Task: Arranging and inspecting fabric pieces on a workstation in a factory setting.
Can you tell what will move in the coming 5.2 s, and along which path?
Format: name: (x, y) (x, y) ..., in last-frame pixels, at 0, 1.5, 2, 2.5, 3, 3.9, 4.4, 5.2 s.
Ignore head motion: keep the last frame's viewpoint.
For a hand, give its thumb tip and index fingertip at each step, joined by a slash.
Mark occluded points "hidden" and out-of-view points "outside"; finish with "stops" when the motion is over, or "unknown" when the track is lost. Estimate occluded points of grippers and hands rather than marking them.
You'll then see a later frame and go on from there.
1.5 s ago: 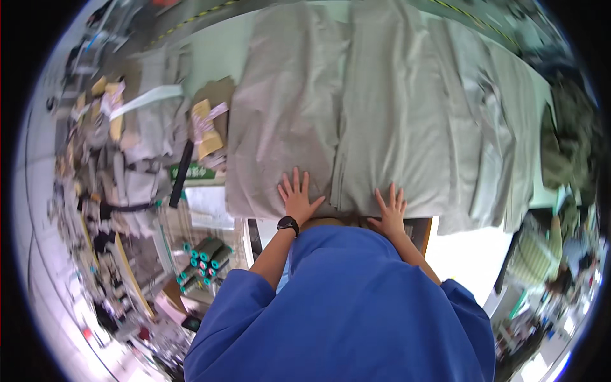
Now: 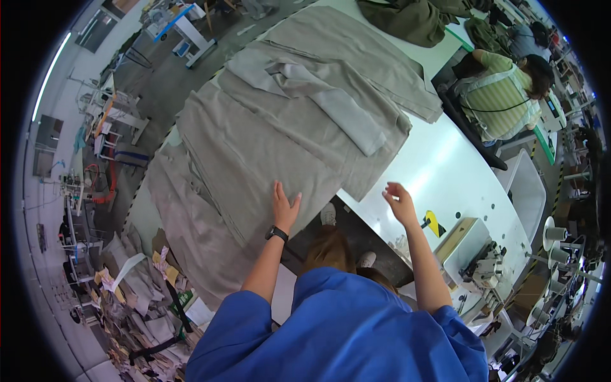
grey fabric panel with pale underside: (320, 110) (310, 113) (315, 101) (328, 108) (312, 111) (321, 133) (302, 121) (302, 121)
left hand: (299, 194)/(279, 183) (231, 99)/(224, 97) (306, 54)/(293, 47) (269, 60)/(255, 62) (234, 94)/(236, 96) (243, 189)/(225, 186) (249, 252)/(227, 255) (181, 271)/(179, 277)
right hand: (384, 193)/(388, 184) (369, 141)/(374, 129) (383, 100)/(383, 98) (343, 180)/(338, 175) (360, 182)/(359, 177) (404, 161)/(411, 168) (303, 220)/(302, 199) (236, 260)/(222, 241)

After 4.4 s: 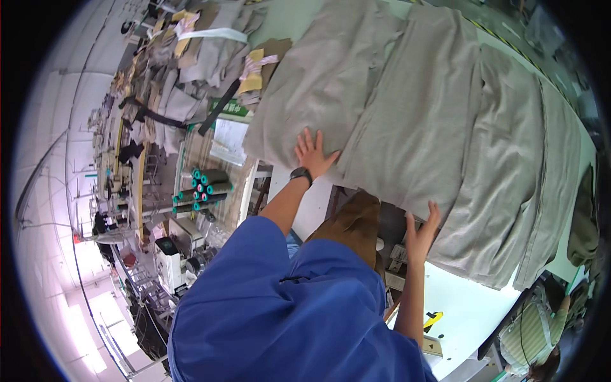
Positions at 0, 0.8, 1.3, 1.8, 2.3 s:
stack of grey fabric panels: (320, 86) (321, 83) (320, 76) (286, 71) (286, 71)
stack of grey fabric panels: (415, 115) (415, 115) (415, 115) (395, 113) (377, 110)
tied fabric bundle with yellow pieces: (256, 72) (262, 72) (246, 62) stops
left hand: (337, 154)/(318, 132) (260, 86)/(251, 87) (299, 125)/(295, 103) (290, 169)/(292, 164) (292, 247)/(296, 236)
right hand: (411, 213)/(432, 203) (323, 148)/(334, 121) (384, 129)/(409, 115) (352, 157)/(381, 146) (343, 321)/(348, 321)

